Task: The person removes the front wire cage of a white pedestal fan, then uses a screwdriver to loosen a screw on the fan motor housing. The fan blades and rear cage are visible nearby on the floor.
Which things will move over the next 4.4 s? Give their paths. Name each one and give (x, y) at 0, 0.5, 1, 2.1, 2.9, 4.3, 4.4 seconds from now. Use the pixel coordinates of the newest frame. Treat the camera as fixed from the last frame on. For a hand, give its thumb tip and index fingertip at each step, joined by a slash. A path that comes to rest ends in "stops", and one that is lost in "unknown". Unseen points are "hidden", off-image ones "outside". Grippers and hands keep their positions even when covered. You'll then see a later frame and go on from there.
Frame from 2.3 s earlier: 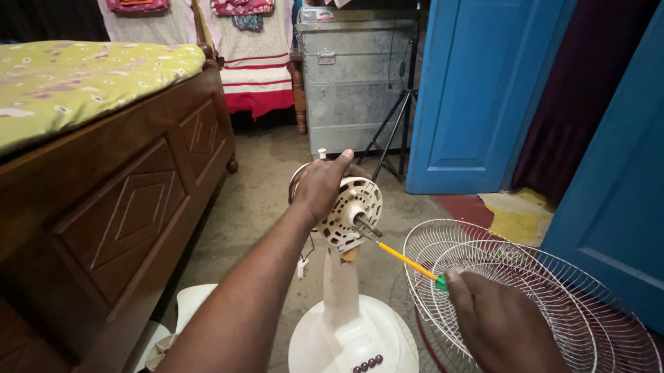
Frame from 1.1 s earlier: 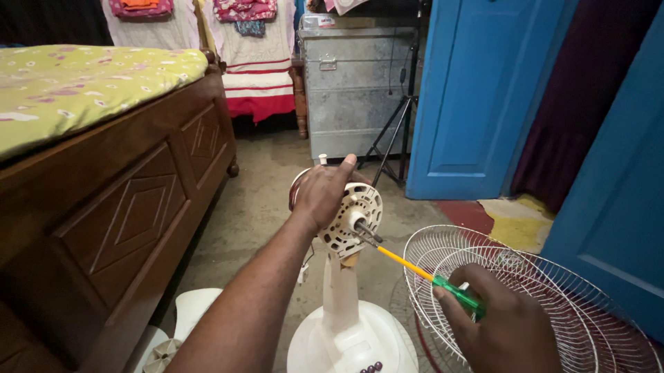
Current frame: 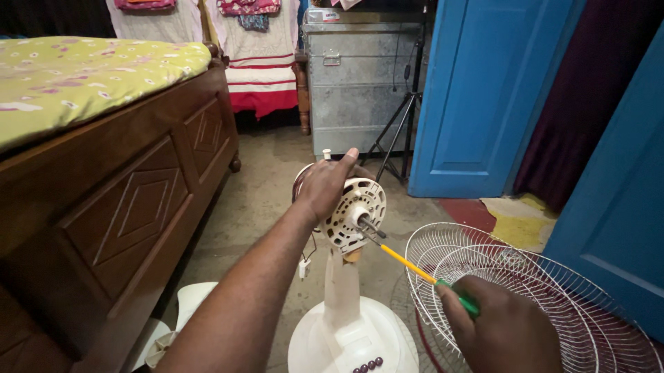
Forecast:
left hand: (351, 153)/(369, 180) (352, 153)/(368, 180) (355, 171)/(367, 178) stops

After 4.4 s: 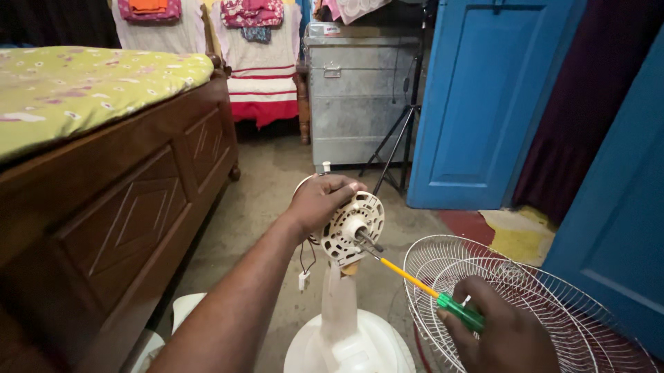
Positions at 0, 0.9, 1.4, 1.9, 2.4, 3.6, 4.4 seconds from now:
yellow screwdriver with green handle: (428, 290) (438, 273) (438, 273) (439, 273) (439, 273) (435, 266) (431, 262)
right hand: (444, 317)/(459, 308) (452, 291)/(469, 298) (452, 291)/(468, 300) (452, 290)/(469, 299) (452, 289)/(468, 297) (453, 292)/(466, 289) (443, 282)/(462, 277)

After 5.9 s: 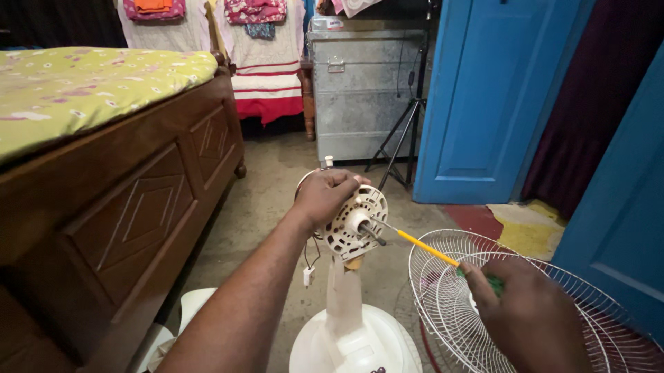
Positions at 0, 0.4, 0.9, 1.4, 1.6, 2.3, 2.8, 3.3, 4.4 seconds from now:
right hand: (464, 278)/(486, 287) (460, 278)/(479, 280) (462, 273)/(480, 279) (474, 274)/(487, 281) (467, 274)/(483, 268) (471, 273)/(482, 267) (482, 275)/(490, 281) (479, 273)/(480, 289) (466, 289)/(480, 286)

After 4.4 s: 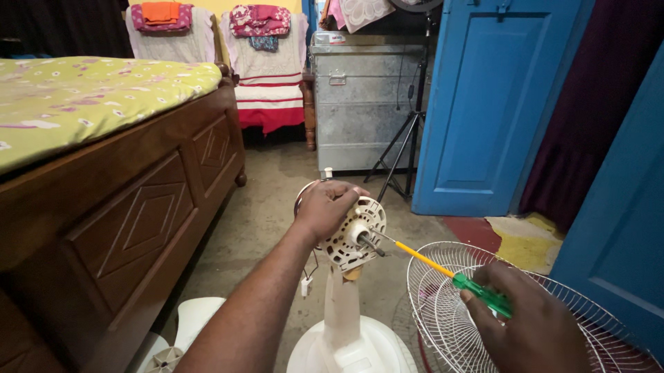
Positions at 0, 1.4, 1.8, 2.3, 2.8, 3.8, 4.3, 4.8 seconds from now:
yellow screwdriver with green handle: (444, 271) (443, 274) (446, 275) (446, 279) (444, 280) (416, 291) stops
left hand: (358, 191)/(364, 198) (358, 191)/(363, 196) (358, 190)/(363, 196) (359, 190)/(364, 196) (335, 168)/(367, 194) (334, 167)/(367, 195) (334, 166)/(367, 195) (339, 170)/(368, 196)
right hand: (464, 299)/(477, 297) (461, 302)/(477, 297) (467, 295)/(477, 303) (464, 298)/(475, 312) (462, 310)/(479, 307) (437, 310)/(447, 310) stops

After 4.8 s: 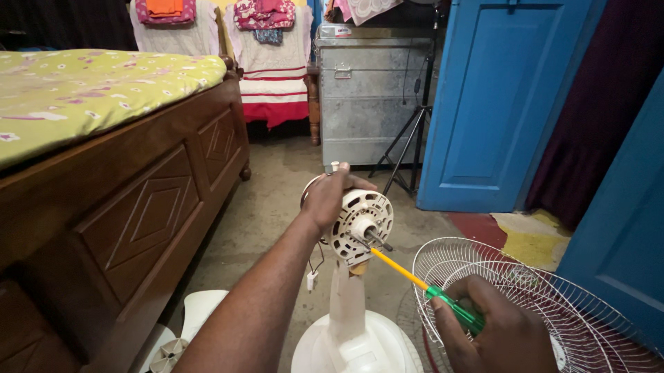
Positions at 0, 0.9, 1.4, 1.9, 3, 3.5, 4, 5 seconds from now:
left hand: (344, 164)/(372, 190) (361, 180)/(370, 191) (361, 176)/(370, 190) (361, 176)/(371, 189) (332, 152)/(375, 185) (333, 153)/(374, 187) (340, 155)/(374, 190) (338, 155)/(373, 189)
right hand: (441, 306)/(452, 305) (433, 304)/(448, 317) (417, 308)/(444, 316) (429, 300)/(445, 305) (440, 309)/(454, 307) (439, 304)/(449, 313) (441, 310)/(450, 303) (438, 301)/(446, 302)

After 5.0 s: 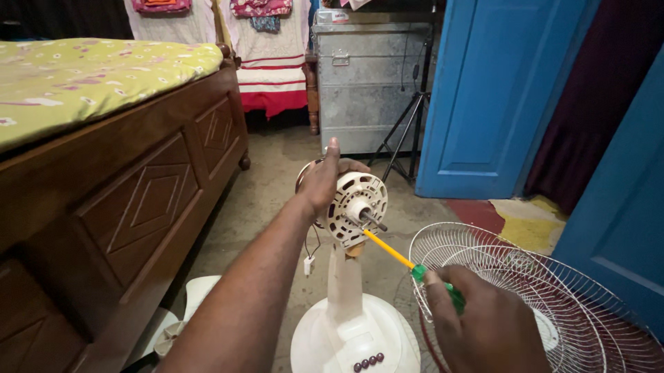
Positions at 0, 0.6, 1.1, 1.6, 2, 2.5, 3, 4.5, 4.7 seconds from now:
left hand: (333, 140)/(368, 174) (359, 163)/(365, 176) (353, 157)/(365, 174) (330, 143)/(367, 174) (329, 141)/(367, 173) (332, 142)/(368, 175) stops
right hand: (429, 280)/(437, 282) (427, 283)/(438, 269) (430, 276)/(441, 288) (426, 281)/(442, 272) (437, 284)/(446, 293) (423, 287)/(438, 274) (429, 297)/(443, 294) (430, 290)/(443, 290) (434, 290)/(447, 294)

